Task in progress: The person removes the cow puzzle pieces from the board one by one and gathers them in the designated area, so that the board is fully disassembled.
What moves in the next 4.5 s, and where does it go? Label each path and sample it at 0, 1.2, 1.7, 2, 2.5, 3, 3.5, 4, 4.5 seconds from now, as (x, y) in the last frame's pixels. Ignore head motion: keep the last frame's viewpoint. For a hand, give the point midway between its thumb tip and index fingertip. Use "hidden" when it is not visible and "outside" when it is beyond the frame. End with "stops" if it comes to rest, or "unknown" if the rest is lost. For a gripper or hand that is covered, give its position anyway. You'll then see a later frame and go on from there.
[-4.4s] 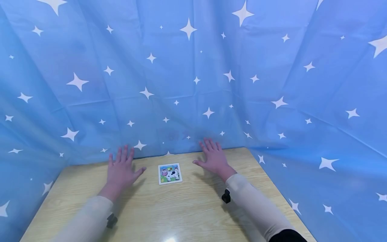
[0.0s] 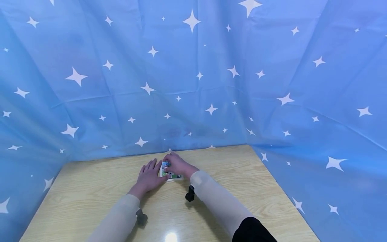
blue sky corner puzzle piece: (165, 164) (166, 163) (169, 163) (174, 161) (183, 159) (188, 158) (189, 159) stops
right hand: (168, 167) (170, 164) (174, 162) (179, 161) (187, 159) (192, 158) (194, 160) stops

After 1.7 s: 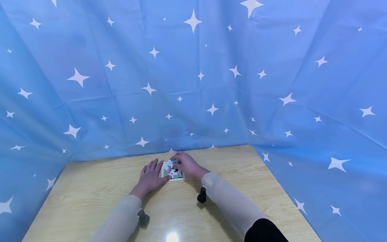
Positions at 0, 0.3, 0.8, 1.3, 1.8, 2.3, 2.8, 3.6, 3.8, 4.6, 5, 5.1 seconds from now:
blue sky corner puzzle piece: (171, 163) (176, 161) (184, 159) (189, 158) (191, 159) stops
right hand: (175, 162) (181, 161) (189, 160) (194, 158) (196, 160) (197, 162) (197, 163) (197, 162) (195, 160) (176, 166) stops

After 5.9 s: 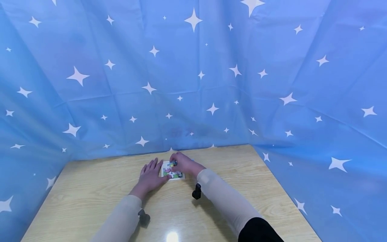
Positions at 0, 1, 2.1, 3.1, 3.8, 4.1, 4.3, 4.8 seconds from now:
blue and yellow puzzle piece: (172, 164) (173, 163) (179, 160) (194, 159) (198, 159) stops
right hand: (175, 167) (175, 165) (183, 162) (199, 161) (204, 161) stops

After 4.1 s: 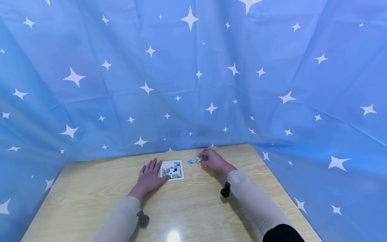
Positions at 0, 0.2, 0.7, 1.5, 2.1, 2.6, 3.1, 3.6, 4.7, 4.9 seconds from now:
right hand: (204, 161) (204, 161) (204, 162) (204, 161) (198, 159) (186, 161) (178, 167) stops

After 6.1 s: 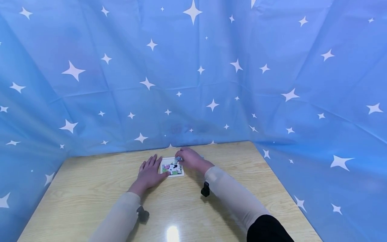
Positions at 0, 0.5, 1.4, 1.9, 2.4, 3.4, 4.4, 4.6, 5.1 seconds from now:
blue corner puzzle piece with white patch: (179, 159) (183, 156) (196, 155) (204, 154) (207, 155) stops
right hand: (181, 161) (185, 157) (200, 155) (208, 155) (211, 155) (212, 158) (213, 157) (213, 157) (206, 157)

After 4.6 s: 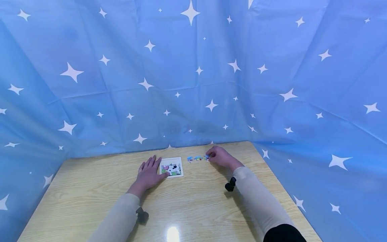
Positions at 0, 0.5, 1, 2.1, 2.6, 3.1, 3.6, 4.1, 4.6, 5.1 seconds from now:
pink cow face puzzle piece: (166, 167) (166, 167) (166, 167) (167, 167) (167, 167) (167, 167) (167, 165) (170, 164) (177, 165) (186, 165)
right hand: (212, 157) (206, 157) (192, 162) (169, 167) (169, 168) (169, 168) (168, 168) (171, 166) (179, 167) (189, 167)

